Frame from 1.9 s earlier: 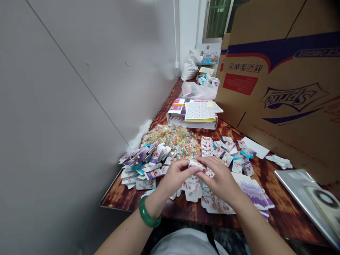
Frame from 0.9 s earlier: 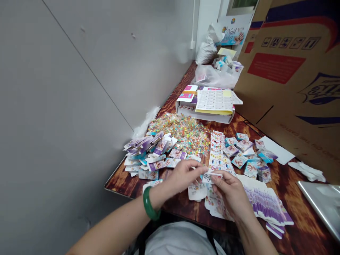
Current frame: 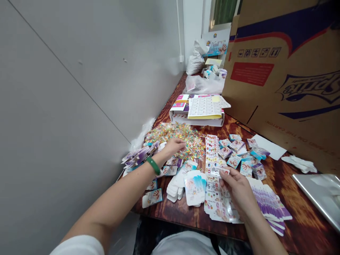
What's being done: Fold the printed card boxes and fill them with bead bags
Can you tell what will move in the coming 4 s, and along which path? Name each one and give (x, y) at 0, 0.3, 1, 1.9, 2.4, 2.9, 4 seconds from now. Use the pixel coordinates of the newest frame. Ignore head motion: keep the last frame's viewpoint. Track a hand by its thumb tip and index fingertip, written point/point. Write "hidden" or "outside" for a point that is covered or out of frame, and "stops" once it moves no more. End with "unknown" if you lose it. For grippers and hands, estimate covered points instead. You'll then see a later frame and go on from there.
nail sticker sheet: (224, 171) (207, 160) (214, 164) (199, 167) (191, 171) hidden hidden
small clear bead bag: (184, 147) (204, 159) (216, 164) (199, 168) hidden hidden hidden
blue and white card box: (152, 198) hidden hidden (186, 171) (184, 175) (184, 170) (187, 167)
left hand: (185, 145)/(186, 149) (203, 160)/(202, 159) (155, 203)/(167, 189) (181, 163)/(184, 166) (180, 163)/(182, 168) (179, 162)/(182, 162) (188, 169)/(192, 168)
right hand: (220, 170)/(218, 170) (206, 160)/(204, 159) (213, 165)/(214, 164) (197, 167)/(195, 166) (191, 172)/(192, 180) (191, 169)/(192, 177) (191, 170)/(192, 171)

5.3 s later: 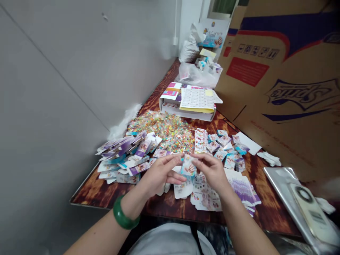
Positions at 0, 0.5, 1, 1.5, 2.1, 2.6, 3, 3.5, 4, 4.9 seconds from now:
nail sticker sheet: hidden (217, 188) (216, 180) (220, 171) (206, 169) (186, 163) (196, 167) (195, 166) (216, 160) (222, 159)
left hand: (183, 158)/(186, 155) (180, 161)/(182, 161) (181, 163)/(183, 164) (185, 164)/(187, 166) (212, 168)/(212, 150) (191, 159)/(191, 162) (190, 166)/(188, 163) (190, 163)/(189, 163) (182, 147)/(184, 148) (168, 129)/(167, 130)
right hand: (197, 158)/(194, 154) (206, 156)/(212, 155) (209, 159)/(211, 153) (218, 152)/(219, 156) (217, 173)/(213, 159) (204, 152)/(210, 136) (197, 158)/(195, 163) (189, 163)/(188, 165) (210, 161)/(209, 163) (214, 160)/(212, 162)

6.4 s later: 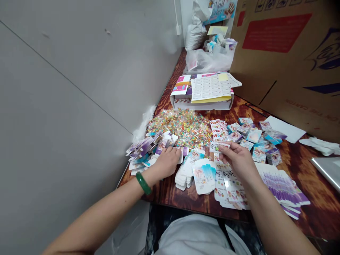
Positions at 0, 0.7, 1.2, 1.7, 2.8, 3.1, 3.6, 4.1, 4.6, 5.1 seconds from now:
nail sticker sheet: (221, 147) (211, 154) (206, 161) hidden hidden hidden hidden hidden hidden hidden
small clear bead bag: (223, 147) (212, 154) hidden hidden hidden hidden hidden hidden hidden hidden
blue and white card box: hidden (198, 166) (201, 169) (205, 163) (201, 159) (199, 163) (201, 162) (203, 163) stops
left hand: (175, 162)/(180, 155) (200, 162)/(202, 156) (203, 164)/(206, 156) (205, 167)/(210, 161) (201, 157)/(200, 153) (198, 151)/(202, 155) (205, 164)/(207, 156) (205, 163)/(208, 155) (205, 165)/(208, 157) (205, 165)/(209, 158)
right hand: (219, 146)/(219, 147) (211, 153)/(210, 148) (206, 163)/(202, 165) (207, 163)/(208, 160) (206, 161)/(205, 156) (205, 158)/(202, 156) (205, 157)/(207, 157) (210, 158)/(207, 157) (210, 164)/(209, 161) (211, 164)/(211, 163)

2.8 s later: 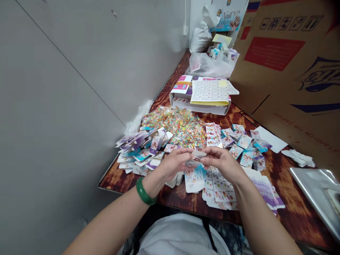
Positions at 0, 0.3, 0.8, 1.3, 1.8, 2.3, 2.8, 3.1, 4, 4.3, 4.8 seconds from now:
nail sticker sheet: hidden hidden hidden hidden hidden hidden hidden hidden (228, 181) (233, 178) (228, 159)
left hand: (196, 156)/(195, 153) (194, 150)/(196, 155) (199, 163)/(201, 156) (199, 162)/(202, 155) (199, 164)/(202, 157) (199, 164)/(203, 157) (198, 159)/(201, 153) (198, 158)/(201, 152) (195, 159)/(196, 157) (196, 160)/(197, 159) (222, 154)/(221, 159)
right hand: (200, 160)/(200, 156) (199, 157)/(197, 156) (200, 156)/(201, 156) (204, 158)/(202, 156) (204, 163)/(203, 161) (206, 163)/(205, 162) (203, 158)/(200, 160) (206, 163)/(198, 155) (223, 156)/(232, 150) (226, 157)/(228, 150) (232, 162)/(235, 145)

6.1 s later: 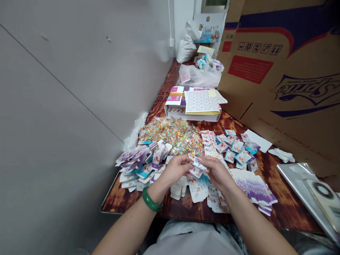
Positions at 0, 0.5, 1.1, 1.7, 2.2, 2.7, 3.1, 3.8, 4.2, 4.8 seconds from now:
nail sticker sheet: (198, 166) (207, 161) (221, 154) (209, 149) (197, 145) (203, 148) (211, 147) (197, 151) (192, 156) hidden
small clear bead bag: hidden hidden (177, 145) (177, 141) (192, 147) (203, 150) (212, 150) (199, 153) hidden hidden
purple and white card box: (174, 160) (174, 160) (174, 160) (174, 160) (174, 159) (173, 158) (173, 157) (186, 160) (187, 161) (191, 158)
left hand: (197, 165)/(195, 165) (184, 153)/(186, 153) (179, 147)/(179, 146) (178, 140)/(176, 141) (192, 147)/(189, 143) (180, 158)/(186, 151) (171, 160)/(177, 154) (188, 153)/(190, 152) (188, 153)/(192, 154) (190, 155)/(192, 154)
right hand: (198, 158)/(198, 163) (202, 161)/(203, 163) (214, 155)/(215, 159) (204, 150)/(205, 155) (193, 147)/(192, 144) (201, 148)/(200, 147) (210, 149)/(210, 148) (194, 155)/(194, 152) (192, 160)/(192, 166) (194, 157)/(198, 162)

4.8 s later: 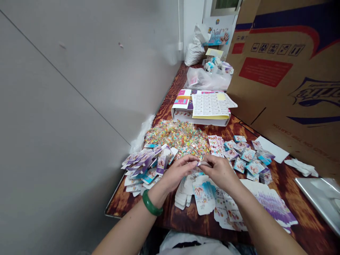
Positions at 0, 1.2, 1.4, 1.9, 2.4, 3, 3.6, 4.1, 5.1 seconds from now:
purple and white card box: (198, 166) (196, 166) (194, 165) (230, 153) hidden hidden hidden hidden hidden
nail sticker sheet: hidden hidden hidden hidden (222, 184) (232, 171) (208, 162) (204, 161) (208, 154)
left hand: (197, 164)/(199, 162) (199, 166)/(200, 161) (197, 163)/(198, 159) (192, 157)/(195, 157) (195, 163)/(197, 165) (204, 165)/(204, 158) (211, 161)/(211, 162) (202, 165)/(202, 166) (188, 164)/(190, 165)
right hand: (202, 165)/(206, 172) (200, 162)/(201, 165) (201, 165)/(199, 167) (235, 150)/(233, 148) (220, 168)/(224, 160) (236, 161)/(233, 153) (226, 143)/(227, 138) (211, 152)/(211, 162) (207, 153)/(210, 156)

